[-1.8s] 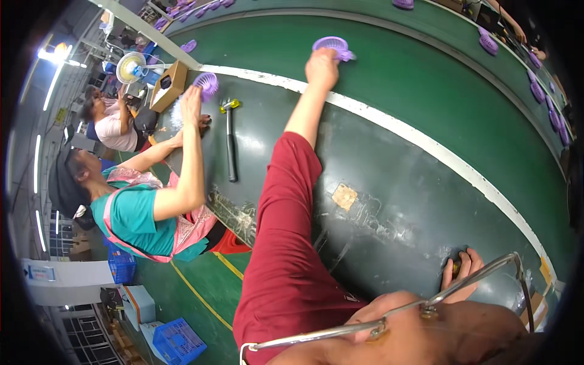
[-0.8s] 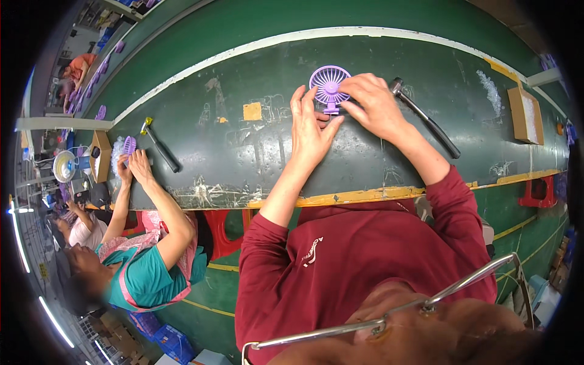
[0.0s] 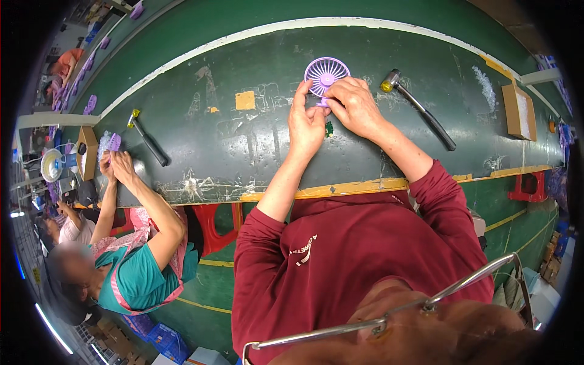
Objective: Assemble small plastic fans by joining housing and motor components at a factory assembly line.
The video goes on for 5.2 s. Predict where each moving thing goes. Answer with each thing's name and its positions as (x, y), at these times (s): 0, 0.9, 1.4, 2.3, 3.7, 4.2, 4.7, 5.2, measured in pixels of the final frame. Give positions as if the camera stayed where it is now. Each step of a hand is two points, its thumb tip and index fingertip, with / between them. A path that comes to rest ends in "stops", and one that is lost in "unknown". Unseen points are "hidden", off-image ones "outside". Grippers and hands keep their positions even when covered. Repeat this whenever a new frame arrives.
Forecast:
purple fan housing: (327, 78) (319, 86) (316, 84) (323, 91) (349, 103) (351, 101) (355, 68) (369, 59)
yellow-tipped mallet with black handle: (418, 107) (418, 107) (418, 107) (418, 107) (407, 97) (378, 127) (404, 135) (407, 138)
left hand: (317, 111)/(307, 81) (324, 115)/(328, 116) (333, 110)/(340, 103) (332, 116)/(337, 112) (330, 122)/(334, 116) (339, 128)/(343, 126) (348, 79)/(352, 73) (362, 47)/(359, 42)
right hand: (327, 103)/(330, 98) (332, 118)/(327, 107) (337, 125)/(350, 108) (353, 120)/(351, 114) (411, 112)/(413, 106) (391, 137)/(387, 120) (414, 138)/(411, 129) (490, 126)/(491, 123)

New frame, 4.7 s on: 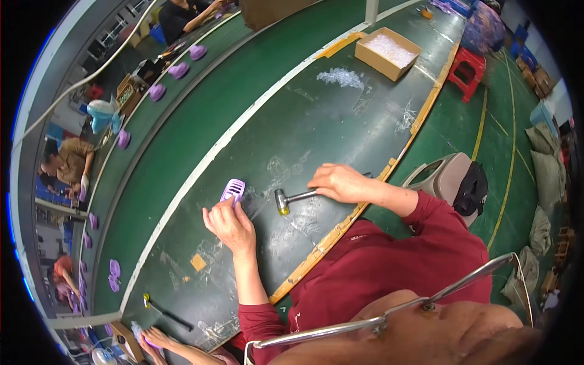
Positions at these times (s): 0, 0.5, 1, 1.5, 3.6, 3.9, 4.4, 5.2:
purple fan housing: (233, 193) (241, 168) (245, 167) (253, 166) (254, 170) (248, 179) (252, 176) (200, 138)
left hand: (235, 203)/(233, 198) (223, 174)/(219, 173) (241, 177)/(237, 175) (259, 176)/(254, 175) (266, 174)/(258, 166) (263, 177)/(250, 165) (244, 172)/(244, 163) (189, 202)/(187, 197)
right hand: (316, 191)/(309, 187) (376, 95)/(375, 91) (345, 105)/(341, 102) (268, 160)/(262, 158) (270, 166)/(267, 164) (267, 175)/(258, 168) (267, 173)/(264, 168) (257, 127)/(254, 120)

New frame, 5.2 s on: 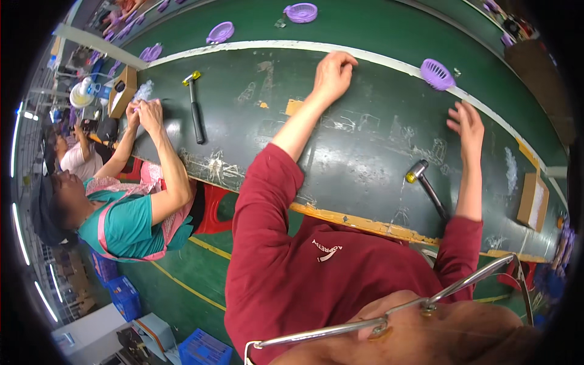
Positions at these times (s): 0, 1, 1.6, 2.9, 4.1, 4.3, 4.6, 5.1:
purple fan housing: (301, 13) (341, 21) (405, 173) (380, 191) (333, 191) (335, 190) (341, 186) (353, 190)
left hand: (343, 65)/(348, 61) (317, 32)/(314, 23) (353, 169)/(350, 145) (353, 156)/(350, 154) (353, 160)/(354, 160) (353, 160)/(355, 159) (353, 164)/(353, 161) (353, 163)/(351, 161)
right hand: (455, 110)/(455, 101) (425, 185)/(436, 170) (402, 174)/(408, 163) (372, 153)/(375, 152) (376, 155)/(378, 154) (373, 158)/(377, 156) (360, 172)/(371, 165) (365, 170)/(371, 158)

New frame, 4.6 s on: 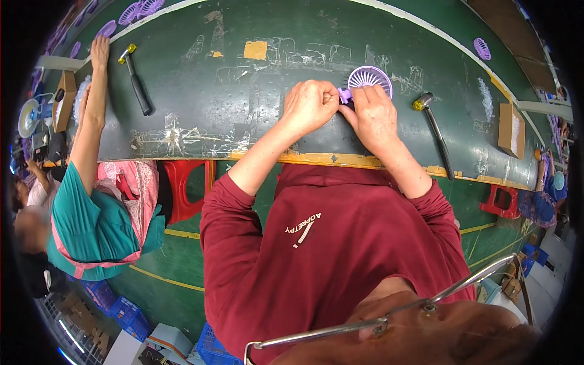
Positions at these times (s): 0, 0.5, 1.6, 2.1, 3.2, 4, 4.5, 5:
purple fan housing: (370, 85) (367, 82) (353, 69) (350, 57) (343, 60) (340, 71) (377, 56) (385, 58)
yellow-tipped mallet with black handle: (437, 132) (437, 132) (437, 132) (437, 132) (432, 125) (386, 117) (394, 130) (394, 130)
left hand: (332, 98)/(330, 96) (331, 97)/(328, 97) (341, 91)/(339, 97) (351, 85)/(355, 88) (328, 78)/(327, 73) (331, 99)/(334, 95) (367, 48)/(368, 46) (378, 49)/(378, 47)
right hand: (342, 105)/(353, 97) (347, 103)/(352, 89) (346, 104)/(351, 90) (356, 102)/(366, 87) (425, 119)/(429, 114) (376, 113)/(375, 104) (440, 106)/(440, 102) (471, 79)/(471, 74)

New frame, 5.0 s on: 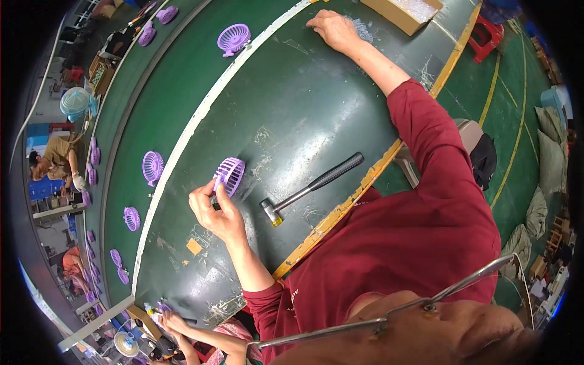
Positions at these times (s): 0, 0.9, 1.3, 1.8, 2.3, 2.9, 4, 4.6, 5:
purple fan housing: (229, 177) (225, 178) (225, 179) (225, 178) (227, 177) (224, 184) (212, 42) stops
purple fan housing: (234, 38) (234, 38) (234, 38) (234, 38) (234, 38) (234, 38) (215, 57) (205, 165) (208, 185)
left hand: (218, 182)/(216, 182) (236, 175)/(229, 178) (240, 176)/(232, 178) (238, 175)/(232, 178) (239, 173)/(232, 176) (237, 178)/(230, 178) (239, 185)/(236, 181) (219, 191)/(225, 188) (222, 208)/(226, 201)
right hand: (315, 27)/(310, 24) (239, 155)/(233, 152) (243, 159)/(237, 156) (247, 163)/(238, 157) (248, 161)/(241, 158) (244, 171)/(237, 166) (211, 74)/(207, 71) (218, 189)/(210, 188) (236, 212)/(222, 199)

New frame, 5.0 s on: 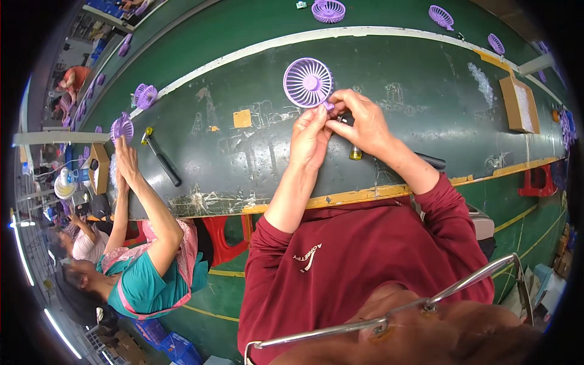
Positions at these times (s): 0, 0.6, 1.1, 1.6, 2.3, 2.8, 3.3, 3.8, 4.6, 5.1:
purple fan housing: (308, 83) (317, 98) (316, 99) (308, 102) (333, 118) (386, 85) (413, 93) (436, 96) stops
yellow-tipped mallet with black handle: (415, 158) (415, 158) (415, 158) (391, 153) (379, 149) (414, 151) stops
left hand: (318, 108)/(327, 106) (322, 116)/(327, 114) (319, 117)/(324, 115) (288, 116)/(284, 114) (314, 143)/(317, 142) (338, 84)/(336, 83) (361, 92)/(360, 88) (381, 101)/(381, 96) (391, 110)/(391, 106) unknown
right hand: (329, 121)/(333, 100) (342, 115)/(338, 112) (339, 117)/(341, 113) (385, 156)/(387, 145) (364, 148)/(359, 137) (432, 118)/(431, 116) (490, 112)/(491, 110) (462, 112)/(461, 107) (402, 107)/(400, 100) (403, 109)/(401, 102)

